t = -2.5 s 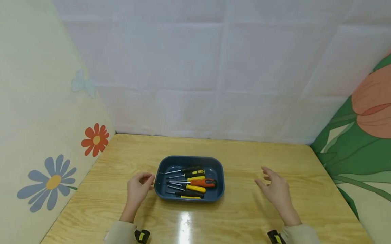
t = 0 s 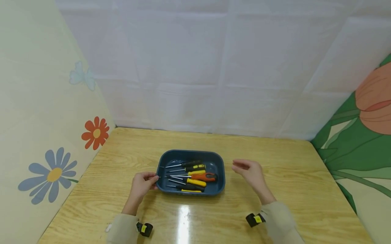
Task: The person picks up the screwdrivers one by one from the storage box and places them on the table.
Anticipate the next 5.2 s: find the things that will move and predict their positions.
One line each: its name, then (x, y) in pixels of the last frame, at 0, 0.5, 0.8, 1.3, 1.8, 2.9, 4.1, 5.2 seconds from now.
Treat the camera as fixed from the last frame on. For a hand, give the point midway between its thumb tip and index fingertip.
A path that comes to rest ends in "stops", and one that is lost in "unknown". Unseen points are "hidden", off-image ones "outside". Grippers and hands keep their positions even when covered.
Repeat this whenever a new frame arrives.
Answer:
right hand: (236, 165) (229, 163) (227, 161) (220, 162) (213, 160) (203, 160) (200, 160) (198, 161)

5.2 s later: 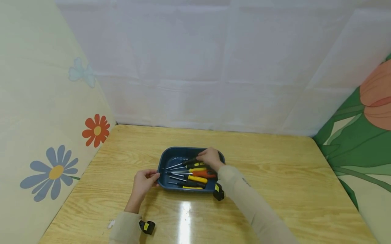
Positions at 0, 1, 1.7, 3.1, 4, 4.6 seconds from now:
black-handled screwdriver: (186, 163) (184, 165) (184, 165) (184, 165) (190, 160) (196, 157)
right hand: (199, 159) (197, 157) (197, 161) (195, 162) (203, 157) (212, 155)

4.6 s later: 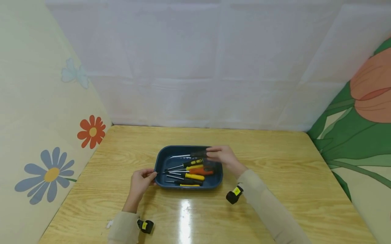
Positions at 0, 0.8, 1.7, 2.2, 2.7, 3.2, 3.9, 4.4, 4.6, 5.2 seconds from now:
black-handled screwdriver: (192, 155) (206, 153) (225, 151) (238, 149) (244, 148) stops
right hand: (209, 153) (224, 154) (243, 153) (255, 151) (260, 149) stops

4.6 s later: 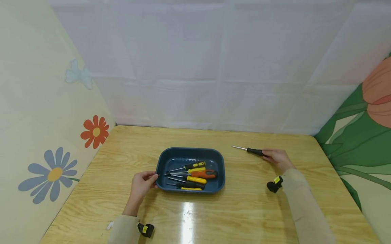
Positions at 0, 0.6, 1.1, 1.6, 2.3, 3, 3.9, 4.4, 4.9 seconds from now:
right hand: (265, 152) (267, 152) (267, 151) (267, 150) (270, 149) (270, 146) (262, 144) (251, 146) (242, 150)

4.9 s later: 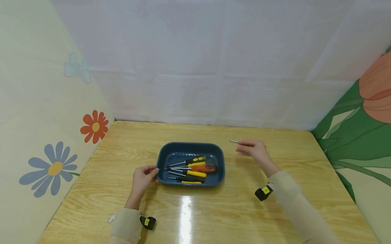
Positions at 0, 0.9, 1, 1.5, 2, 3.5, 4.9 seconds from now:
right hand: (241, 145) (227, 148) (225, 148) (218, 148) (213, 148) (206, 157) (202, 160)

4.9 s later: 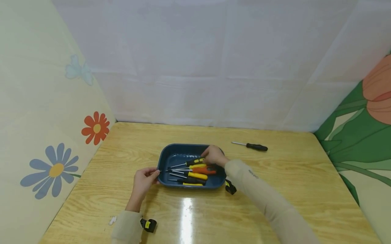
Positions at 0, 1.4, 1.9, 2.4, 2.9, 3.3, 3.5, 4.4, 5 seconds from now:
black screwdriver with yellow patches: (189, 163) (186, 157) (185, 157) (185, 157) (185, 157) (186, 155) (188, 154) (194, 153) (202, 153)
right hand: (204, 161) (200, 156) (199, 154) (198, 154) (197, 154) (199, 153) (201, 153) (210, 152) (219, 152)

